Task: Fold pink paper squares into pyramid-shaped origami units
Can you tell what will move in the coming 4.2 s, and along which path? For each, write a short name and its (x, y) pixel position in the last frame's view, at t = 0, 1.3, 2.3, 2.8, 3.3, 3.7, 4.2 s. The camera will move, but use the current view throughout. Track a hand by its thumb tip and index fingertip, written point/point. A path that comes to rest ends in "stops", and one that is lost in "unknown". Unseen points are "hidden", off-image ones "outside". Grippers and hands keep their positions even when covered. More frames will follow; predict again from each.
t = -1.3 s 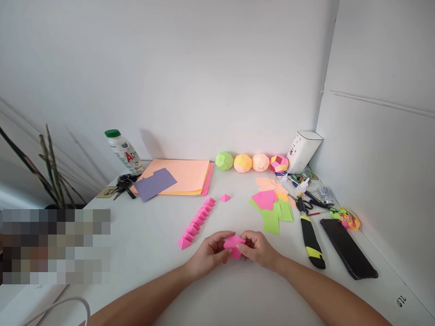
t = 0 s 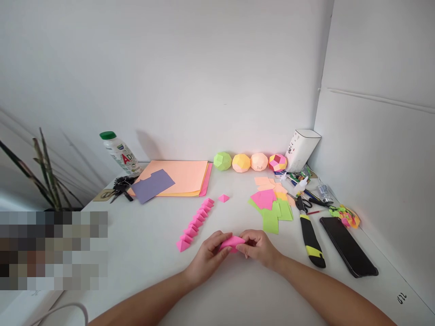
pink origami paper: (233, 243) (231, 246) (230, 247) (232, 246) (231, 246) (231, 251) (231, 252)
left hand: (230, 246)/(236, 238) (232, 247)/(240, 247) (232, 248)/(239, 249) (233, 248)/(238, 252) (230, 242)/(232, 249) stops
right hand: (237, 246)/(242, 251) (238, 243)/(237, 243) (238, 243)/(240, 245) (238, 245)/(236, 243) (238, 242)/(236, 243) (236, 244)/(234, 249) (235, 245)/(235, 251)

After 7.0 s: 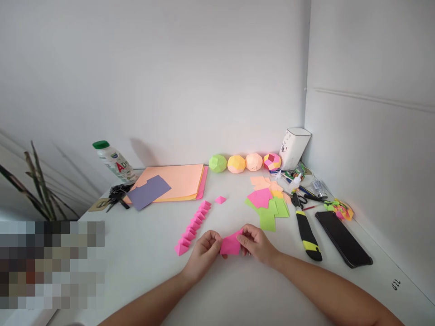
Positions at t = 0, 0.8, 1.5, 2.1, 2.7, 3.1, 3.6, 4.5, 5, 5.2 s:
pink origami paper: (231, 244) (233, 250) (231, 254) (230, 251) (228, 247) (229, 248) (231, 250) (231, 249) (233, 251) (233, 253)
left hand: (223, 236)/(220, 244) (228, 251)/(226, 248) (230, 249)/(231, 245) (227, 252)/(236, 240) (230, 249)/(237, 243) (231, 249)/(239, 249) (232, 250)/(239, 251) (230, 246)/(231, 243) (232, 248)/(232, 246) (232, 247)/(231, 248)
right hand: (237, 236)/(241, 241) (233, 244)/(230, 238) (235, 252)/(242, 254) (233, 252)/(237, 255) (233, 248)/(238, 251) (234, 246)/(237, 245) (235, 246)/(236, 246) (233, 247)/(229, 244) stops

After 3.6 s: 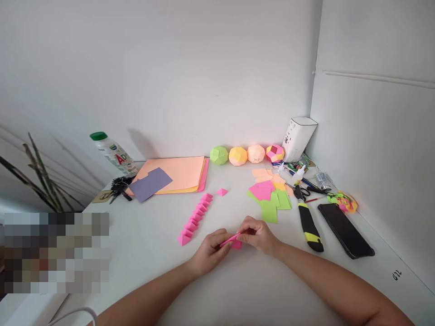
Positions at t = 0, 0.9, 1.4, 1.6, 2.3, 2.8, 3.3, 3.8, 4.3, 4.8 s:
left hand: (234, 241)/(241, 242) (233, 237)/(234, 234) (234, 239)/(234, 236) (234, 238)/(233, 239) (233, 236)/(229, 243) (229, 234)/(225, 239) (232, 240)/(227, 244) (234, 239)/(229, 245) (229, 234)/(224, 239) (224, 225)/(224, 233)
right hand: (237, 237)/(238, 237) (236, 238)/(231, 235) (236, 237)/(230, 237) (236, 237)/(230, 238) (237, 238)/(233, 242) (236, 237)/(233, 241) (236, 240)/(234, 245) (237, 240)/(234, 243) (242, 237)/(244, 238) (237, 234)/(240, 238)

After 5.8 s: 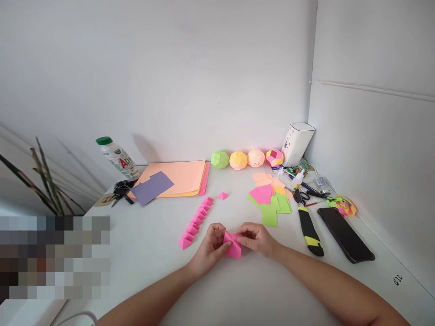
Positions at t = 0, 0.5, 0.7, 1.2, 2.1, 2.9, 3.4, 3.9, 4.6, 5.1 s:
pink origami paper: (232, 245) (233, 247) (232, 248) (231, 247) (231, 247) (232, 246) (233, 246) (233, 248) (233, 255) (238, 246)
left hand: (232, 239)/(225, 233) (231, 239)/(231, 235) (232, 240)/(232, 240) (234, 244)/(235, 237) (234, 243)/(235, 236) (233, 241)/(235, 245) (233, 241)/(235, 247) (232, 242)/(236, 248) (235, 244)/(232, 253) (229, 236)/(222, 252)
right hand: (238, 239)/(235, 237) (237, 242)/(234, 239) (237, 241)/(234, 240) (237, 243)/(233, 241) (237, 242)/(232, 240) (238, 243)/(232, 243) (236, 241)/(233, 243) (238, 243)/(238, 247) (238, 248)/(241, 253) (240, 242)/(247, 244)

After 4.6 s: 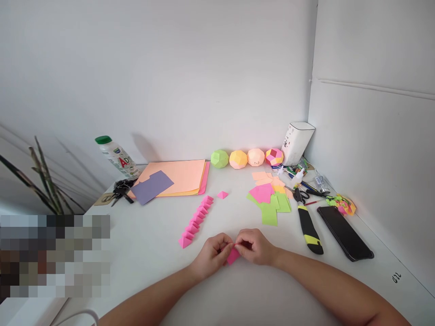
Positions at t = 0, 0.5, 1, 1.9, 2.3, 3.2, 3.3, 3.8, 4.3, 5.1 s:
pink origami paper: (232, 254) (238, 245) (232, 234) (232, 241) (232, 242) (233, 240) (233, 240) (233, 241) (234, 236) (231, 239)
left hand: (235, 243)/(232, 251) (229, 235)/(222, 250) (228, 230)/(225, 237) (235, 241)/(233, 237) (234, 240)/(233, 235) (232, 239)/(236, 246) (232, 239)/(235, 246) (232, 240)/(232, 249) (229, 233)/(226, 241) (231, 235)/(230, 250)
right hand: (238, 247)/(241, 252) (240, 241)/(247, 243) (237, 240)/(237, 238) (237, 237)/(233, 234) (237, 240)/(232, 238) (235, 242)/(235, 244) (235, 242)/(235, 245) (234, 244)/(236, 248) (242, 239)/(240, 244) (236, 249)/(237, 250)

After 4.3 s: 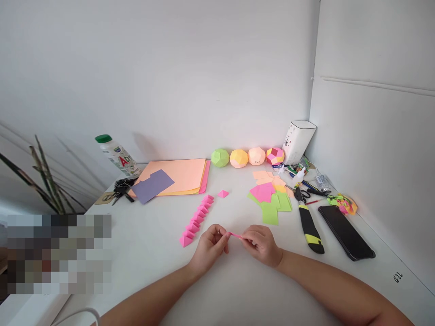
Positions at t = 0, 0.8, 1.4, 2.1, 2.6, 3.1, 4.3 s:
pink origami paper: (235, 235) (232, 238) (232, 238) (232, 249) (230, 243) (233, 242) (235, 243)
left hand: (230, 232)/(226, 240) (232, 234)/(231, 249) (232, 233)/(230, 249) (234, 237)/(232, 249) (235, 241)/(235, 249) (233, 239)/(239, 245) (231, 242)/(239, 232)
right hand: (243, 238)/(241, 243) (237, 248)/(238, 249) (239, 246)/(240, 250) (236, 249)/(235, 254) (236, 250)/(232, 252) (236, 246)/(233, 251) (234, 239)/(237, 242)

